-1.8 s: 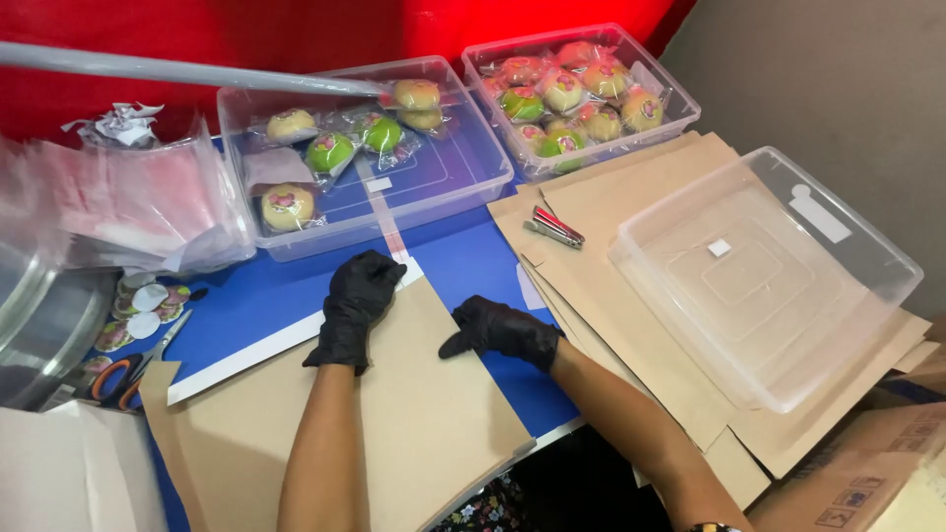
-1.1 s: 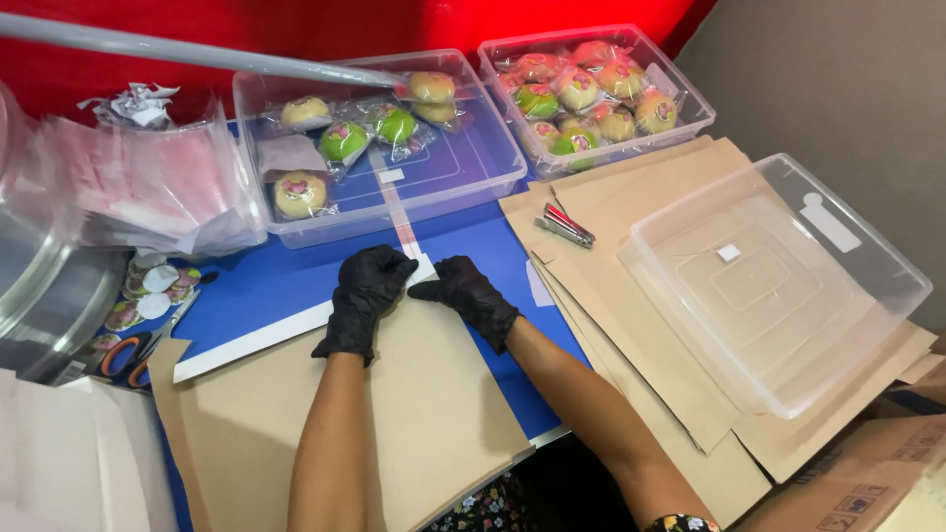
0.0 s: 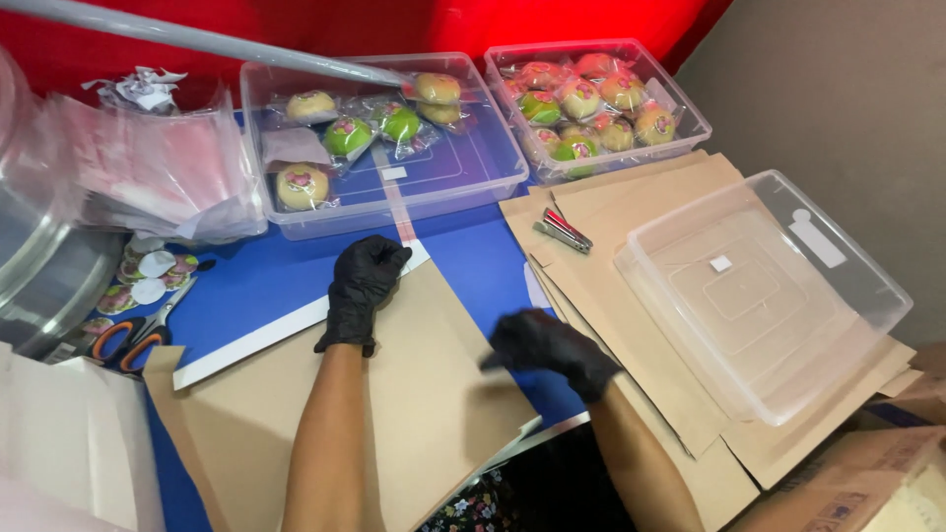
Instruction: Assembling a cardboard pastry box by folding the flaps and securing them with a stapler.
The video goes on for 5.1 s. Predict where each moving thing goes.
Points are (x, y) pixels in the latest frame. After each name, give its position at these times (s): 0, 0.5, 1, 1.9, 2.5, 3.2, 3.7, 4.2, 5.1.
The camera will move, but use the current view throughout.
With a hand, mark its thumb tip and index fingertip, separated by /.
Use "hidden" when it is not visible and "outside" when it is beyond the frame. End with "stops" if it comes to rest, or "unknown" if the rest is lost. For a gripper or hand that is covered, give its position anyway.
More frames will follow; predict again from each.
brown cardboard box blank with white flaps: (355, 417) (356, 415) (359, 418) (359, 412) (369, 419) (366, 415) (365, 413) (355, 412) (381, 406)
left hand: (406, 252)/(401, 253) (412, 262)/(409, 264) (412, 259)/(409, 261) (395, 243)/(407, 255) (409, 250)/(405, 260) (405, 250)/(404, 258) (411, 254)/(406, 263) (410, 255)/(405, 257) (380, 281)/(374, 273)
right hand: (487, 318)/(485, 325) (405, 291)/(422, 286) (438, 362)/(461, 359) (410, 268)/(426, 263) (434, 344)/(454, 334) (401, 268)/(418, 255) (443, 348)/(466, 339) (509, 289)/(489, 291) (429, 273)/(439, 262)

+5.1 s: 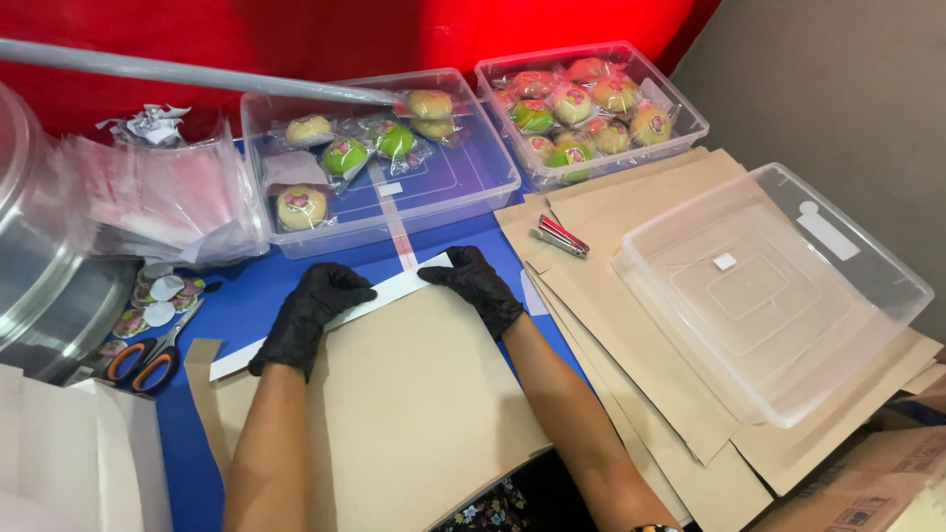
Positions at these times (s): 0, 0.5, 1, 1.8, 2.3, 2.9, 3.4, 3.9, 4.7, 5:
brown cardboard box blank with white flaps: (381, 412) (386, 412) (395, 393) (391, 389) (387, 386) (393, 389) (388, 394) (389, 403) (422, 380) (422, 405)
left hand: (377, 290)/(371, 283) (401, 286)/(390, 282) (351, 298)/(339, 288) (393, 286)/(380, 279) (331, 309)/(323, 297) (406, 283)/(393, 273) (312, 321)/(303, 298) (432, 281)/(419, 268) (346, 300)/(326, 297) (352, 291)/(304, 265)
right hand: (423, 280)/(434, 269) (436, 273)/(444, 262) (455, 267)/(466, 248) (444, 268)/(452, 247) (444, 266)/(451, 247) (445, 265)/(452, 246) (453, 262)/(458, 243) (430, 274)/(435, 254) (453, 275)/(457, 243) (413, 290)/(412, 268)

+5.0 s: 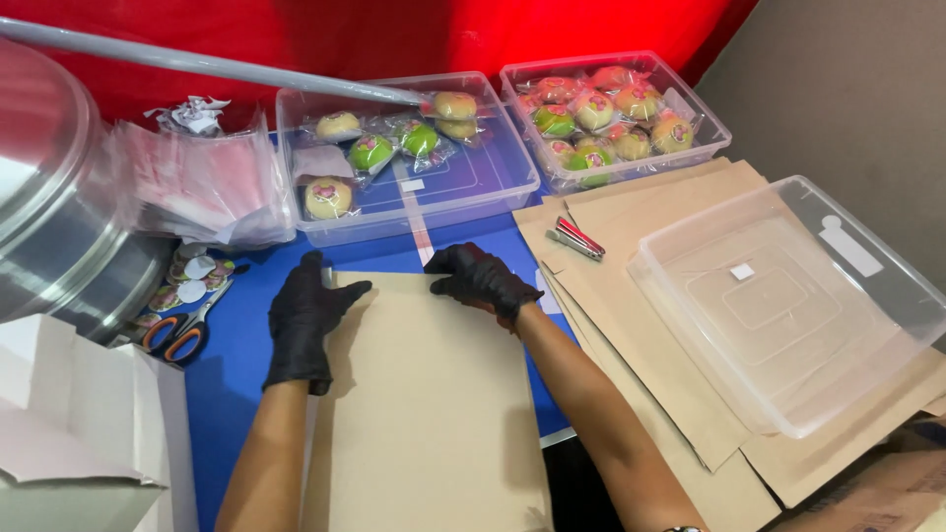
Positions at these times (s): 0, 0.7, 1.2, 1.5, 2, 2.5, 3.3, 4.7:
brown cardboard box blank with white flaps: (429, 402) (440, 407) (438, 426) (441, 418) (431, 423) (467, 406) (461, 411) (422, 400)
left hand: (367, 287)/(323, 260) (361, 304)/(373, 269) (366, 307)/(372, 290) (363, 310)/(367, 293) (357, 309)/(364, 298) (359, 306)/(363, 292) (364, 307)/(365, 289) (432, 328)/(382, 287)
right hand: (426, 289)/(426, 268) (439, 302)/(433, 282) (453, 317)/(454, 312) (451, 300)/(462, 304) (426, 315)/(424, 305) (410, 306)/(411, 307) (454, 301)/(460, 291) (413, 280)/(412, 283)

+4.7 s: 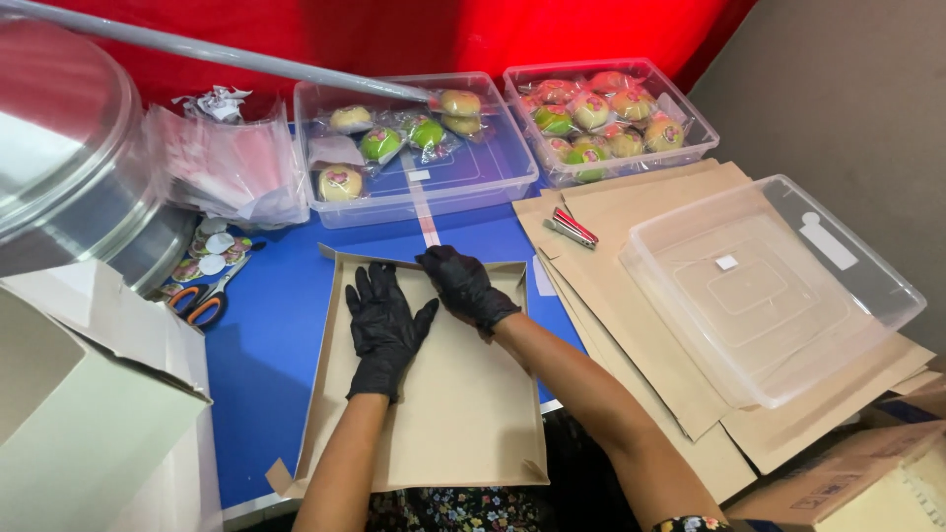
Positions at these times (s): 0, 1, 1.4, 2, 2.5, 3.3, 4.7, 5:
brown cardboard box blank with white flaps: (424, 369) (429, 378) (424, 376) (435, 376) (430, 380) (425, 382) (423, 395) (454, 396)
left hand: (435, 305)/(389, 265) (396, 296)/(376, 268) (456, 317)/(459, 290) (495, 304)/(477, 268) (481, 308)/(486, 279) (487, 281)/(476, 251) (440, 262)/(433, 257) (393, 274)/(384, 274)
right hand: (420, 254)/(418, 259) (388, 285)/(382, 267) (461, 272)/(464, 261) (487, 273)/(484, 263) (488, 258)/(484, 251) (511, 273)/(516, 258) (466, 250)/(461, 238) (408, 251)/(401, 251)

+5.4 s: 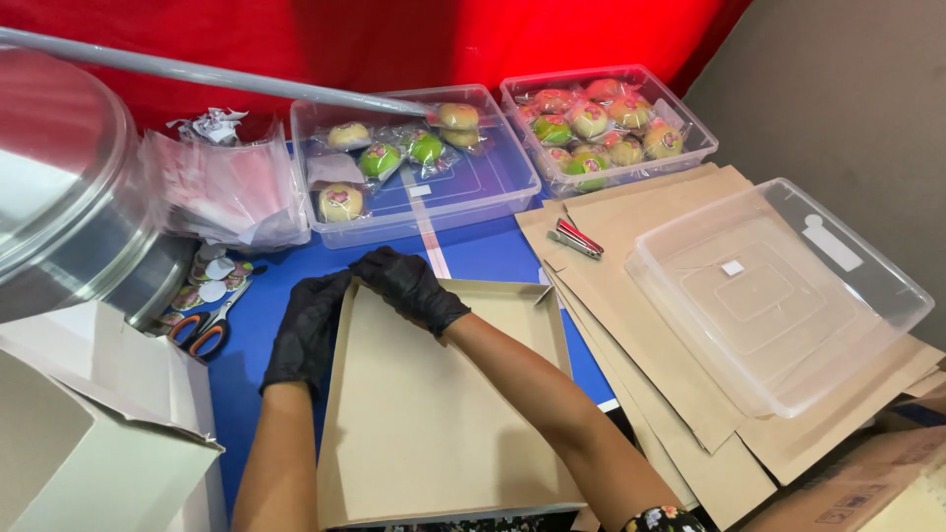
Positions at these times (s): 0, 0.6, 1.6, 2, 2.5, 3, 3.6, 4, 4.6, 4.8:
brown cardboard box blank with white flaps: (451, 392) (477, 370) (489, 365) stops
red and silver stapler: (576, 239) (576, 239) (576, 239) (576, 239) (576, 239) (576, 239) (576, 239) (576, 229) (553, 226) (532, 243)
right hand: (360, 270)/(357, 265) (357, 285)/(349, 277) (379, 289)/(370, 274) (534, 249)/(524, 241) (516, 246)/(518, 231) (519, 247)/(521, 239) (513, 260)/(516, 240) (569, 224)/(576, 216) (536, 228)/(539, 201) (509, 262)/(497, 237)

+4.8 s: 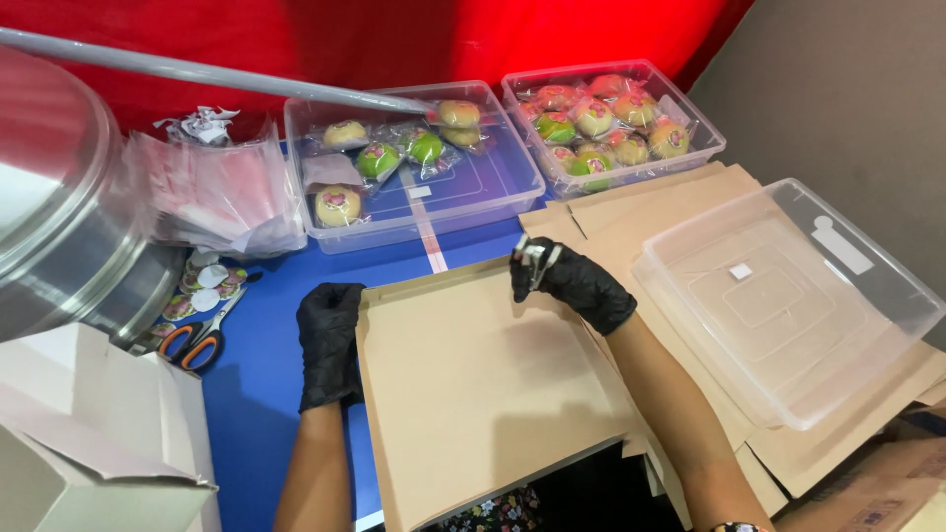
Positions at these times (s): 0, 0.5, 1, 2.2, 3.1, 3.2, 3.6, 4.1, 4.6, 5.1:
red and silver stapler: (535, 260) (436, 332) (454, 325) (390, 302) (389, 296) (389, 295) (396, 262) (371, 270) stops
right hand: (510, 276)/(498, 249) (446, 345)/(428, 313) (459, 335)/(447, 310) (370, 317)/(371, 307) (373, 322)/(376, 311) (374, 319)/(377, 310) (383, 287)/(386, 279) (361, 287)/(362, 285) stops

